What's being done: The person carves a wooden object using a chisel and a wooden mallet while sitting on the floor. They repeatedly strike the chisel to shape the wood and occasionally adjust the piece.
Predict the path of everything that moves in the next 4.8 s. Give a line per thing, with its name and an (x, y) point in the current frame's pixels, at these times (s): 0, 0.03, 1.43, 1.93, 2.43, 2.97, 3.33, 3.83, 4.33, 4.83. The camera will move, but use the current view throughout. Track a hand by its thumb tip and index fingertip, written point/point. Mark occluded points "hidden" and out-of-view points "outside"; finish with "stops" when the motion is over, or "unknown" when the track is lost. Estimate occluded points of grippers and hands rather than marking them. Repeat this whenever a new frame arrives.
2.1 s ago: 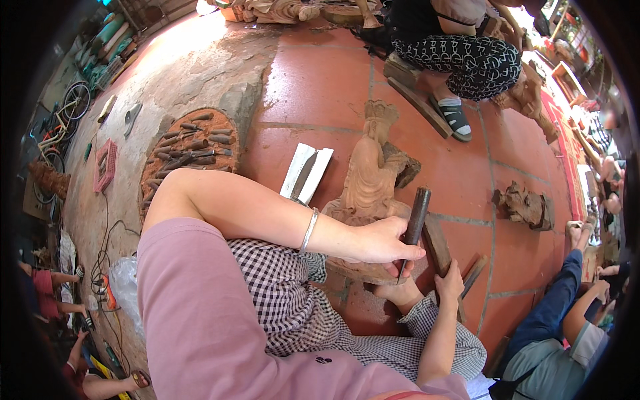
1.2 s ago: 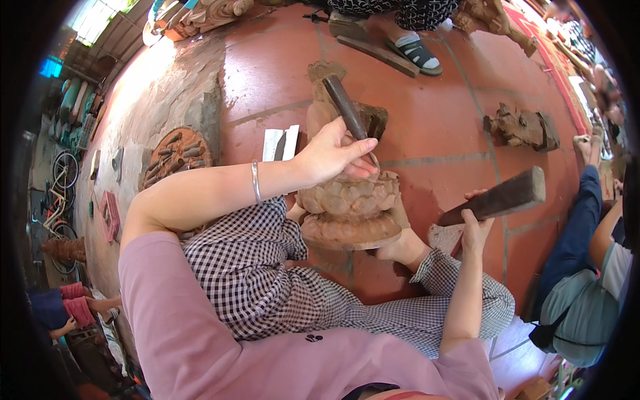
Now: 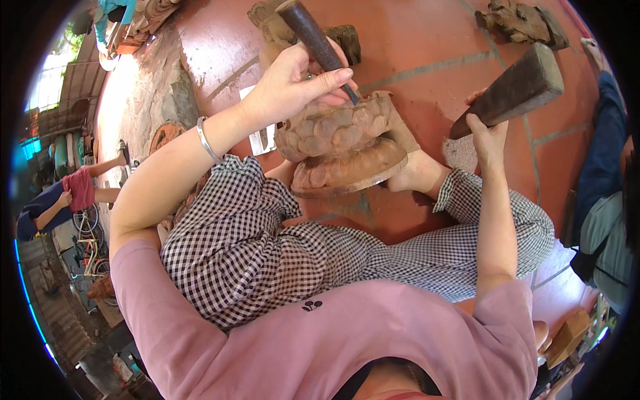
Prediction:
dark-handled chisel: (322, 50) (323, 50) (373, 122) (359, 136) (361, 131) (372, 123) (375, 119) (379, 126) (383, 138) (372, 134)
flat wooden mallet: (508, 95) (509, 95) (517, 109) (435, 119) (434, 111) (448, 104) (493, 100) (472, 107) (510, 113) (438, 107)
left hand: (347, 75)/(345, 69) (350, 80)/(349, 72) (358, 146)/(365, 122) (359, 148)/(386, 122) (355, 141)/(374, 113) (356, 143)/(362, 117) (361, 143)/(366, 121) (361, 144)/(371, 120) (361, 150)/(379, 127) (360, 143)/(378, 121)
right hand: (472, 112)/(473, 97) (472, 112)/(473, 97) (479, 121)/(491, 104) (481, 129)/(486, 106) (482, 129)/(486, 102) (475, 130)/(479, 102) (480, 121)/(488, 97) (478, 133)/(482, 104) stops

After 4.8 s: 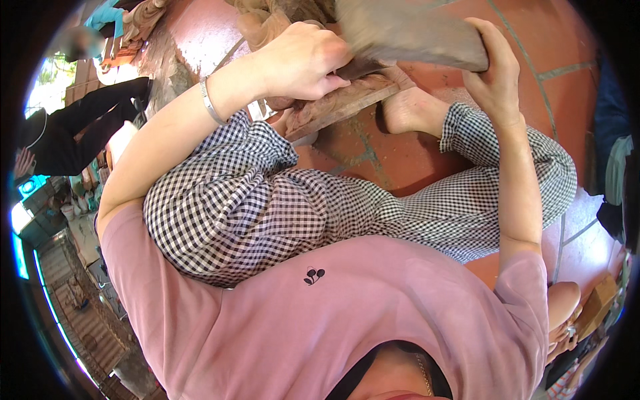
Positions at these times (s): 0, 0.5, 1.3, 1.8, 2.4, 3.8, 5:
dark-handled chisel: (355, 68) (347, 71) (337, 46) (355, 68) (341, 56) (371, 46) (362, 31)
flat wooden mallet: (420, 35) (412, 39) (477, 25) (415, 34) (437, 24) (454, 24) (466, 16)
left hand: (345, 80)/(358, 55) (341, 79)/(351, 53) (335, 74)/(337, 55) (342, 83)/(360, 52) (337, 89)/(341, 60) (361, 68)/(370, 44) (365, 62)/(356, 40)
right hand: (468, 52)/(464, 23) (468, 53)/(463, 21) (476, 44)/(477, 15) (469, 51)/(464, 19) (466, 48)/(464, 20) (473, 43)/(477, 17) (458, 38)/(465, 20)

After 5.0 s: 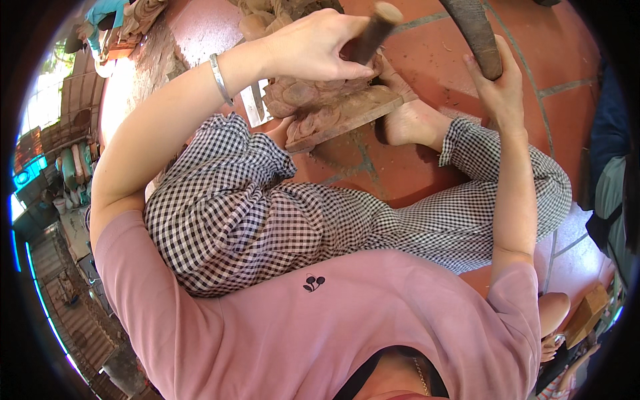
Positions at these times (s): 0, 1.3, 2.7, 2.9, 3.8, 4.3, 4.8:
dark-handled chisel: (369, 42) (368, 58) (366, 74) (361, 75) (309, 110) (313, 72) (291, 5)
flat wooden mallet: (475, 32) (478, 46) (438, 48) (510, 37) (461, 84) (463, 84) (459, 60)
carved wooden statue with lotus base: (315, 76) (315, 76) (315, 76) (315, 76) (293, 56) (273, 66) (273, 66)
left hand: (370, 74)/(362, 51) (360, 80)/(348, 57) (353, 92)/(361, 66) (354, 94)/(369, 64) (293, 119)/(316, 76) (320, 74)/(327, 88) (313, 27)/(312, 12)
right hand: (465, 53)/(474, 35) (469, 62)/(474, 36) (469, 67)/(470, 39) (474, 73)/(473, 41) (462, 93)/(469, 75) (461, 92)/(468, 73) (461, 77)/(474, 62)

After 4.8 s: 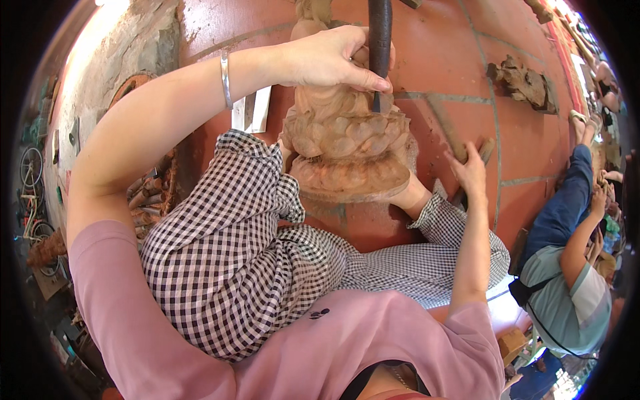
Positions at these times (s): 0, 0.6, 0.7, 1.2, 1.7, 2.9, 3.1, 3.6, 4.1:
dark-handled chisel: (379, 48) (396, 52) (406, 55) (398, 53) (399, 54) (407, 51) (408, 52) (414, 61) (413, 61)
flat wooden mallet: (452, 140) (541, 43) (510, 44) (511, 45) (520, 44) (511, 46) (511, 45) (533, 49) (530, 53)
left hand: (389, 86)/(390, 67) (393, 92)/(394, 69) (396, 93)/(398, 68) (395, 93)/(394, 72) (394, 93)/(390, 71) (408, 90)/(411, 65) (405, 93)/(405, 68) (403, 98)/(402, 74) (399, 100)/(400, 73)
right hand: (448, 155)/(462, 145) (532, 79)/(540, 45) (536, 77)/(544, 40) (532, 81)/(539, 45) (531, 75)/(540, 43) (515, 90)/(518, 58) (516, 90)/(519, 53) (520, 92)/(529, 57) (526, 95)/(536, 60)

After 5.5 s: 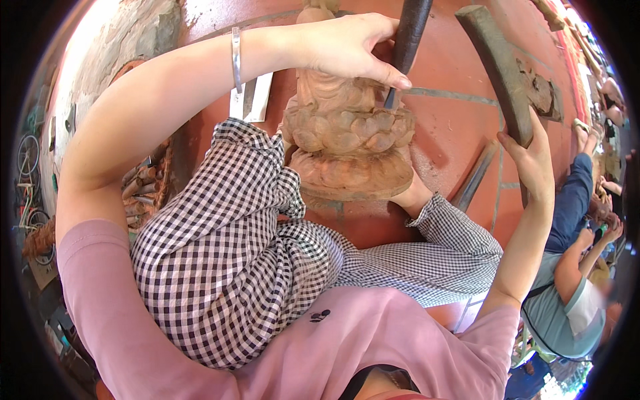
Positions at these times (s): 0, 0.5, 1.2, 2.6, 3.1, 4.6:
dark-handled chisel: (406, 45) (387, 47) (394, 46) (396, 48) (372, 42) (376, 42)
flat wooden mallet: (503, 80) (513, 51) (528, 46) (547, 33) (519, 29) (552, 7)
left hand: (404, 89)/(402, 65) (385, 92)/(384, 72) (388, 91)/(386, 75) (388, 90)/(379, 72) (384, 85)/(380, 68) (377, 92)/(375, 68)
right hand: (502, 135)/(510, 101) (508, 103)/(518, 65) (516, 93)/(523, 63) (538, 69)/(547, 27) (520, 78)/(523, 30) (536, 31)/outside

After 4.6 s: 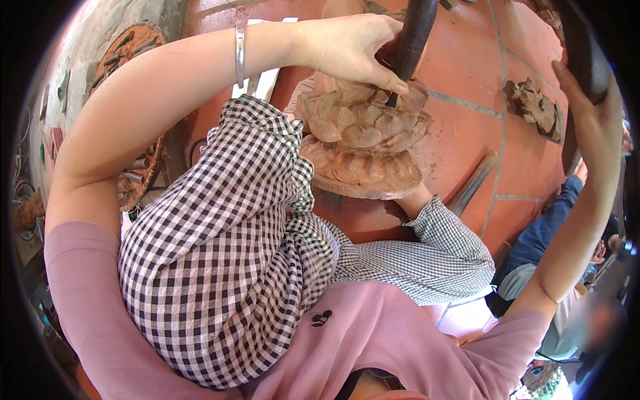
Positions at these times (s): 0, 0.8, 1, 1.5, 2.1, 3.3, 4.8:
flat wooden mallet: (585, 52) (574, 51) (574, 57) (569, 56) (534, 43) (549, 51) (501, 48)
left hand: (404, 91)/(404, 67) (416, 85)/(408, 60) (413, 95)/(408, 65) (408, 90)/(405, 66) (406, 97)/(403, 73) (419, 92)/(411, 67) (413, 94)/(405, 77)
right hand: (564, 67)/(568, 32) (564, 83)/(570, 56) (566, 89)/(574, 62) (560, 89)/(568, 58) (554, 75)/(563, 33) (554, 94)/(557, 54) (525, 109)/(531, 63)

